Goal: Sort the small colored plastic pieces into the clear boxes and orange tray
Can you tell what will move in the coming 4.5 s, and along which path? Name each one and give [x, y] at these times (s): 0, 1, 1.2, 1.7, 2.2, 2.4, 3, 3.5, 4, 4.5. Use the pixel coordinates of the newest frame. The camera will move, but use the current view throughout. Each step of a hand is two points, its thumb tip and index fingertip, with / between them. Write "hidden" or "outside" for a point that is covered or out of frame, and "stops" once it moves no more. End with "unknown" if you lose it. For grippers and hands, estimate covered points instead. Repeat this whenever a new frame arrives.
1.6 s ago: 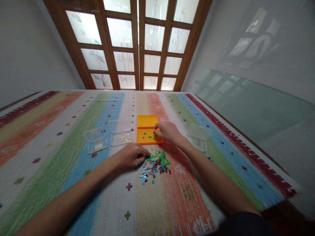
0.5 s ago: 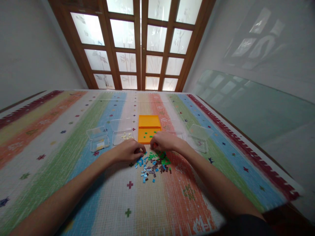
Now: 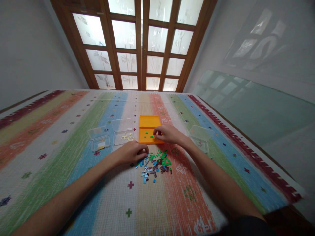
small green plastic piece: hidden hidden [145, 146] [143, 137] [145, 138] [145, 138] [157, 133] stops
small green plastic piece: hidden hidden hidden hidden hidden hidden hidden hidden [142, 145] [143, 138]
left hand: [146, 155]/[147, 157] [143, 154]/[145, 158] [143, 149]/[144, 152] [143, 140]/[143, 142] [144, 138]/[142, 140] [144, 138]/[143, 140] [137, 164]/[135, 166] [137, 165]/[137, 167] [140, 146]/[139, 149] [141, 139]/[140, 141]
right hand: [156, 137]/[154, 137] [159, 136]/[155, 136] [154, 140]/[151, 141] [146, 139]/[144, 139] [145, 139]/[146, 141] [146, 139]/[146, 141] [159, 134]/[157, 134] [161, 136]/[159, 135] [160, 138]/[159, 137] [159, 143]/[160, 144]

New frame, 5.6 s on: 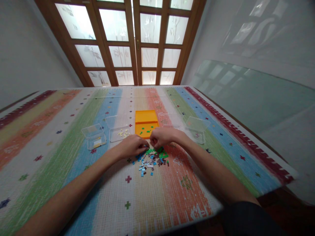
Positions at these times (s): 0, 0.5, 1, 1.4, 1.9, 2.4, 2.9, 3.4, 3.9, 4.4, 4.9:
small green plastic piece: hidden hidden hidden [158, 153] [145, 136] [143, 134] [145, 133] stops
small green plastic piece: hidden hidden hidden hidden hidden [155, 146] [152, 133] [148, 132] stops
left hand: [146, 148]/[147, 153] [152, 151]/[154, 155] [158, 152]/[157, 157] [156, 154]/[157, 157] [145, 138]/[143, 140] [141, 134]/[142, 136] [142, 135]/[145, 137] [139, 137]/[144, 137] stops
right hand: [157, 147]/[154, 149] [157, 148]/[155, 148] [160, 143]/[158, 142] [156, 146]/[154, 146] [160, 152]/[160, 150] [160, 153]/[160, 149] [153, 134]/[153, 134] [149, 134]/[149, 135] [151, 133]/[149, 134] stops

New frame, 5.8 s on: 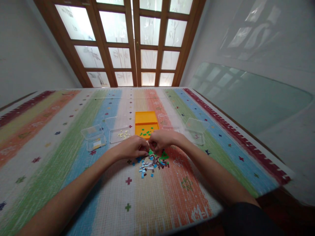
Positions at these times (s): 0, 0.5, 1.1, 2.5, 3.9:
left hand: [147, 154]/[147, 156] [149, 150]/[152, 152] [149, 153]/[147, 160] [138, 133]/[138, 135] [145, 153]/[144, 156]
right hand: [157, 151]/[155, 152] [160, 154]/[157, 153] [160, 156]/[159, 152] [158, 130]/[157, 129] [154, 152]/[152, 153]

